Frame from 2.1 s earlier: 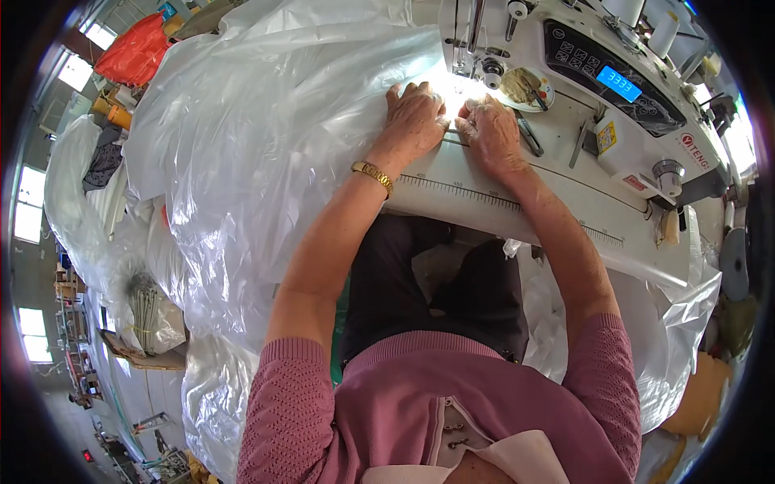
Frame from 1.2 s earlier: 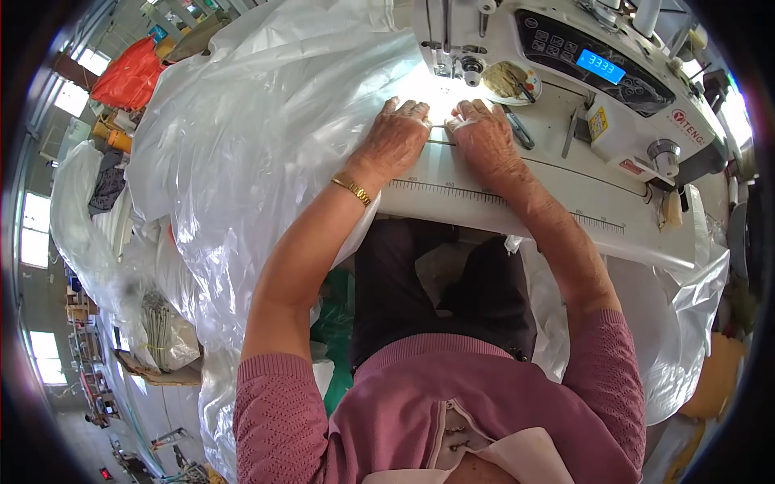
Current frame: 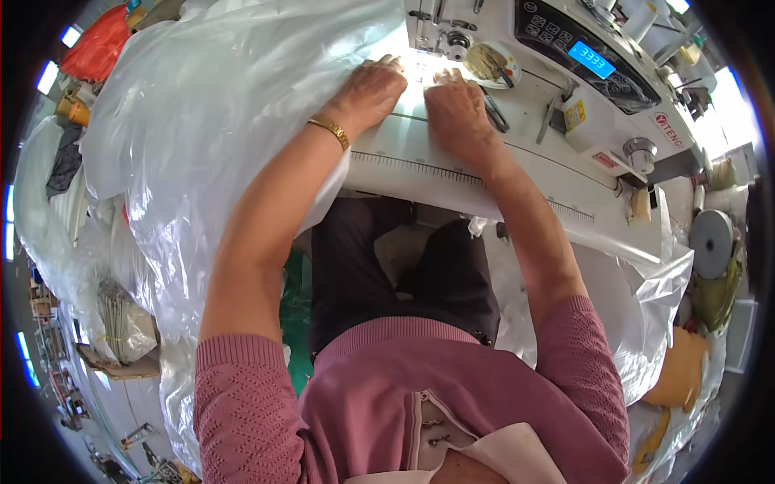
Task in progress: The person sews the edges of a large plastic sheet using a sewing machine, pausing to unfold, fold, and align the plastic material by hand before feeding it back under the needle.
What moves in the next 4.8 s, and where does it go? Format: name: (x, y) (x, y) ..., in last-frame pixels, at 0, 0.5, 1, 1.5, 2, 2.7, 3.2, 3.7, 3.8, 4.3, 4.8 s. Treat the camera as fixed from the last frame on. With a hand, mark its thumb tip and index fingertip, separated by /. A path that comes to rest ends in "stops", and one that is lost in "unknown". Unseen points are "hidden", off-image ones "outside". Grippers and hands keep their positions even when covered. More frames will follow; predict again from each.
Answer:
large translucent plastic sheet: (218, 121) (207, 134) (237, 115) (263, 110) (186, 161) (203, 246) (232, 227) (226, 231) stops
left hand: (395, 83)/(393, 87) (392, 79)/(392, 81) (180, 33)/(152, 8) (207, 88)/(192, 93) (82, 252)/(64, 261) (89, 238)/(76, 229) (226, 129)/(212, 115) (224, 118)/(216, 101) stops
right hand: (439, 103)/(437, 99) (437, 101)/(436, 101) (442, 99)/(436, 87) (439, 99)/(433, 83) (422, 157)/(421, 134) (314, 293)/(306, 291) (342, 223)/(337, 222) (286, 248)/(278, 242) (281, 238)/(276, 233) (272, 250)/(272, 258) (299, 226)/(297, 228)

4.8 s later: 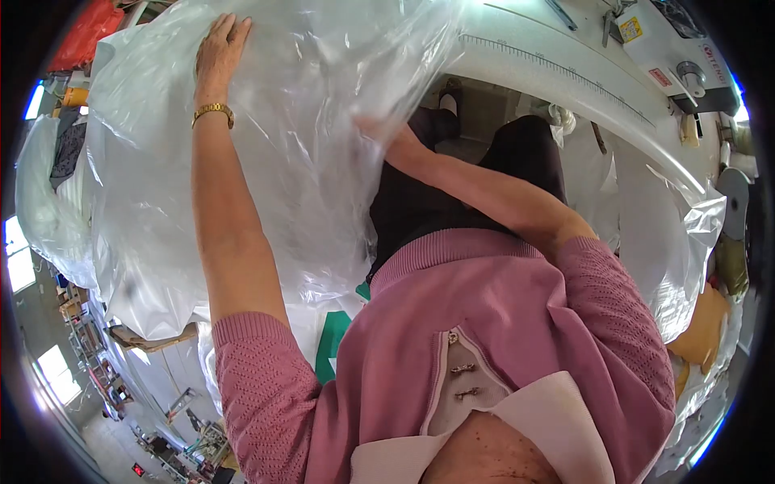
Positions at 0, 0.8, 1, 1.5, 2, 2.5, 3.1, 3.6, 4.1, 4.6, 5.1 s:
large translucent plastic sheet: (264, 145) (335, 146) (330, 156) (322, 182) (313, 183) (321, 182) (307, 177) (264, 162) (244, 232) (232, 226) (232, 223)
left hand: (246, 22)/(231, 13) (326, 31)/(315, 10) (490, 188)/(478, 179) (497, 215)/(479, 209) (466, 199)/(461, 192) (476, 202)/(470, 193) (480, 217)/(468, 218) (459, 238)/(470, 219) (435, 233)/(439, 211) (428, 233)/(430, 215) (415, 218)/(419, 200)
right hand: (355, 123)/(351, 129) (471, 167)/(465, 166) (469, 197)/(458, 188) (480, 225)/(470, 210) (472, 233)/(461, 222) (475, 235)/(465, 225) (464, 256)/(461, 245) (346, 227)/(333, 224) (492, 38)/(469, 27) (486, 7)/(471, 1) (480, 0)/outside

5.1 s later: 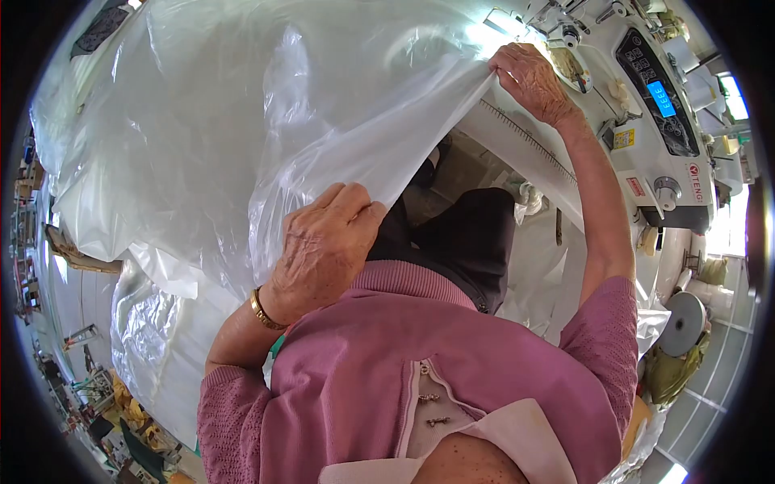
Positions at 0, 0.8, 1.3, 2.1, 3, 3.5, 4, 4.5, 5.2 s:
large translucent plastic sheet: (236, 139) (263, 115) (344, 74) (384, 25) (339, 117) (332, 125) stops
left hand: (369, 223)/(379, 208) (418, 253)/(441, 237) (418, 233)/(435, 226) (492, 93)/(488, 94) unknown
right hand: (501, 72)/(500, 66) (496, 67)/(495, 52) (496, 81)/(509, 82) (501, 85)/(505, 79) (513, 92)/(524, 67) (514, 144)/(525, 119) stops

